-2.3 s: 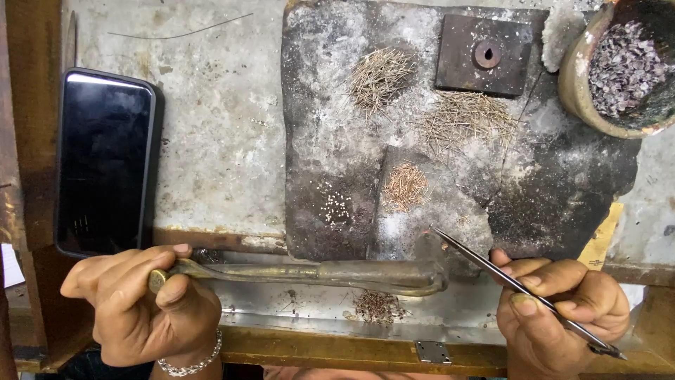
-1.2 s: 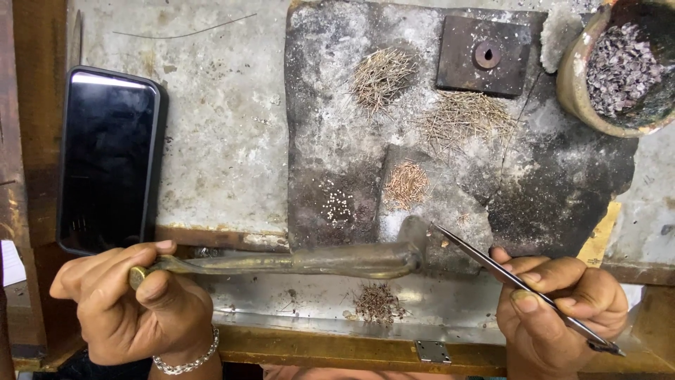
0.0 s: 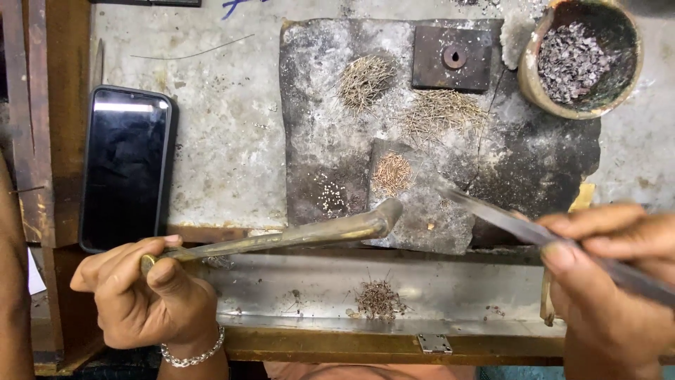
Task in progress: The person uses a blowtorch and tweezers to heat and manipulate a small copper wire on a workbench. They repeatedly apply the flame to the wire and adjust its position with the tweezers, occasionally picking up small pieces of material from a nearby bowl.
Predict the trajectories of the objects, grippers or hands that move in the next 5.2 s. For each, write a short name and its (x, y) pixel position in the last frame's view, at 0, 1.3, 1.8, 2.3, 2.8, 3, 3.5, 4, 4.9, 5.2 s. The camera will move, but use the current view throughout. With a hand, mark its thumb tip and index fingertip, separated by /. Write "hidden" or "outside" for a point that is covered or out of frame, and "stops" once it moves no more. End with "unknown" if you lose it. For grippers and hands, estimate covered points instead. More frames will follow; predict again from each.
brass blowtorch: (283, 239) (276, 238) (277, 237) (284, 242) (309, 250) (316, 252) (317, 259) (319, 260) (319, 259) (310, 256)
steel tweezers: (564, 246) (576, 218) (569, 212) (561, 238) (520, 266) (516, 271) stops
left hand: (162, 262)/(157, 250) (154, 266)/(153, 253) (155, 264)/(154, 253) (166, 262)/(164, 252) (196, 263)/(191, 251) (206, 259)/(199, 246) (204, 263)/(198, 254) (208, 267)/(200, 252) (212, 263)/(200, 253) (199, 266)/(193, 252)
right hand: (555, 247)/(598, 242) (569, 239)/(617, 216) (569, 211)/(607, 209) (558, 245)/(607, 256) (525, 278)/(554, 288) (522, 285)/(551, 293) (516, 288)/(548, 297) stops

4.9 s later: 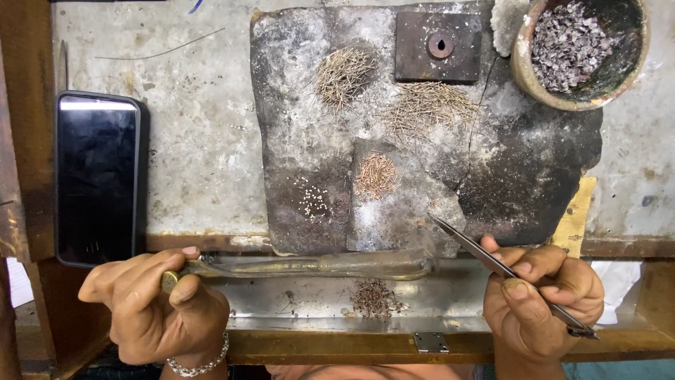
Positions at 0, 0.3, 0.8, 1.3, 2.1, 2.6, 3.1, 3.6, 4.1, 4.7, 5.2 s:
brass blowtorch: (304, 267) (294, 265) (277, 258) (267, 252) (244, 258) (231, 242) (214, 232) (217, 234) (215, 234) (202, 231) (174, 224)
steel tweezers: (512, 275) (512, 275) (513, 274) (452, 326) (527, 261) outside (585, 48) (587, 45) (591, 30) (615, 42) (433, 203)
left hand: (185, 279)/(178, 266) (171, 283)/(169, 265) (156, 282)/(151, 270) (138, 286)/(132, 268) (104, 291)/(108, 274) (99, 288)/(98, 277) (119, 305)/(121, 286) (106, 308)/(112, 287) (75, 306)/(86, 283) (90, 302)/(102, 284) (85, 301)/(98, 285)
right hand: (513, 289)/(546, 298) (512, 286)/(546, 298) (514, 287)/(549, 297) (435, 323)/(462, 335) (527, 273)/(564, 277) outside (575, 68)/(561, 36) (564, 59)/(558, 24) (581, 43)/(581, 13) (575, 81)/(582, 48) (458, 156)/(469, 128)

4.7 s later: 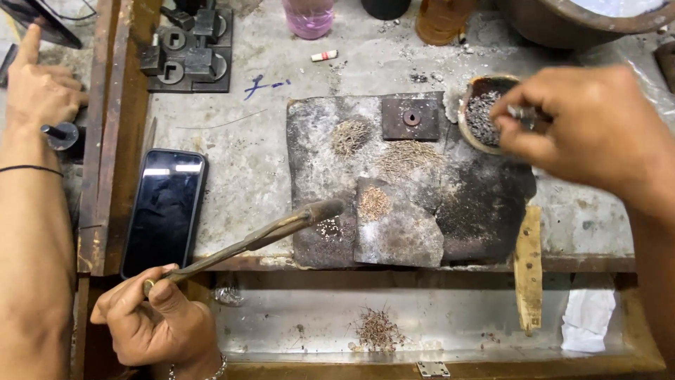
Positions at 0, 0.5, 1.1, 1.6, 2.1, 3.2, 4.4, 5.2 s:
brass blowtorch: (250, 242) (232, 235) (229, 236) (230, 234) (237, 234) (239, 239) (246, 239) hidden
steel tweezers: (525, 113) (423, 225) (484, 170) (517, 103) (560, 185) (553, 194) (483, 209) (495, 203)
left hand: (175, 284)/(172, 281) (172, 282)/(170, 282) (167, 287)/(166, 286) (140, 286)/(143, 283) (145, 283)/(145, 281) (148, 282)/(147, 280) (144, 278)/(144, 277) unknown
right hand: (506, 136)/(508, 117) (436, 188)/(442, 169) (471, 164)/(481, 144) (503, 118)/(516, 101) (486, 189)/(503, 189) (484, 199)/(494, 198) (451, 191)/(456, 188) (458, 177)/(460, 174)

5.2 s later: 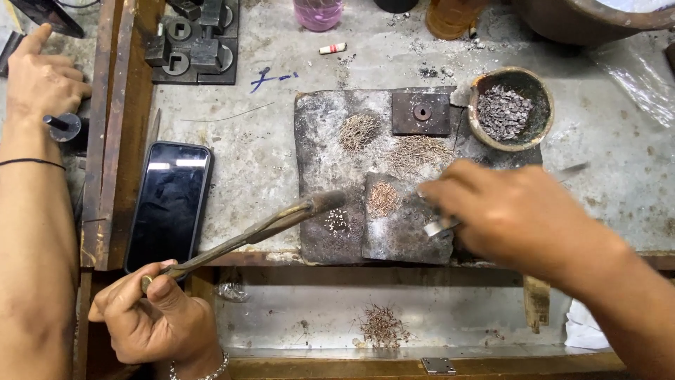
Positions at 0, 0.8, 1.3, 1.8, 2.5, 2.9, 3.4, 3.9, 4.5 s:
steel tweezers: (504, 198) (521, 104) (524, 100) (522, 102) (546, 98) (546, 107) (481, 202) (486, 204) (479, 232)
right hand: (467, 172)/(469, 169) (527, 83)/(528, 78) (541, 86)/(542, 80) (543, 77)/(546, 69) (564, 75)/(572, 64) (569, 83)/(581, 71) (478, 149)/(490, 138) (493, 143)/(508, 132) (538, 154)/(567, 143)

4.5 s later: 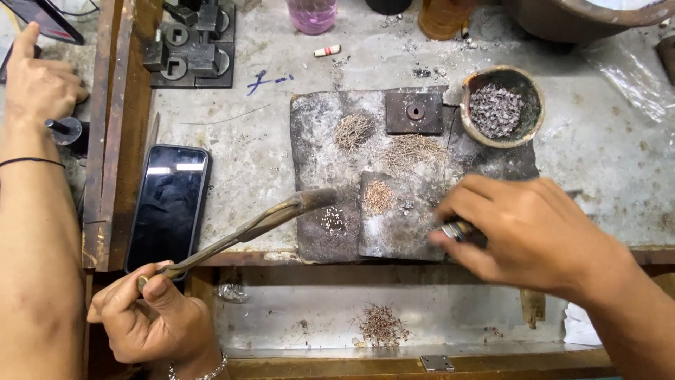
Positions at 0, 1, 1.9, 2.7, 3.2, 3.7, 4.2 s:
brass blowtorch: hidden hidden (297, 258) (311, 261) (306, 267) (308, 268) (316, 261)
steel tweezers: (469, 227) hidden (503, 267) (483, 285) (475, 295) stops

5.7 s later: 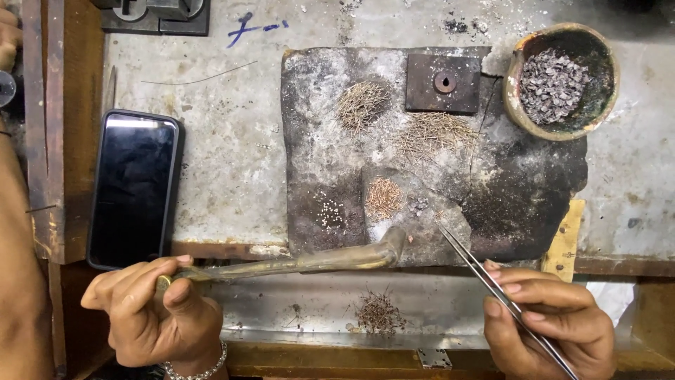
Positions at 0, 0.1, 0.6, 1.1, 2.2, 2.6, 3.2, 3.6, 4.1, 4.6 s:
brass blowtorch: (290, 265) (290, 264) (293, 263) (305, 263) (298, 269) (306, 271) (307, 271) (307, 271) (294, 266) (276, 263)
steel tweezers: (506, 301) (506, 300) (502, 301) (496, 315) (496, 310) (497, 312) (498, 312) (498, 313) (492, 309) (500, 311)
small copper wire piece: (438, 215) (438, 215) (436, 217) hidden (413, 243) stops
left hand: (172, 284)/(169, 274) (172, 284)/(169, 274) (173, 281)/(173, 271) (195, 278)/(189, 265) (186, 278)/(183, 267) (196, 276)/(189, 263) (198, 276)/(189, 263) (193, 272)/(190, 263) (179, 278)/(178, 267) (163, 279)/(160, 270)
right hand: (493, 312)/(531, 318) (487, 306)/(527, 316) (486, 303)/(512, 322) (486, 327)/(518, 336) (482, 313)/(510, 326) (482, 314)/(511, 325) (481, 314)/(512, 327) (481, 316)/(513, 327) (480, 316)/(510, 329) (486, 315)/(516, 328)

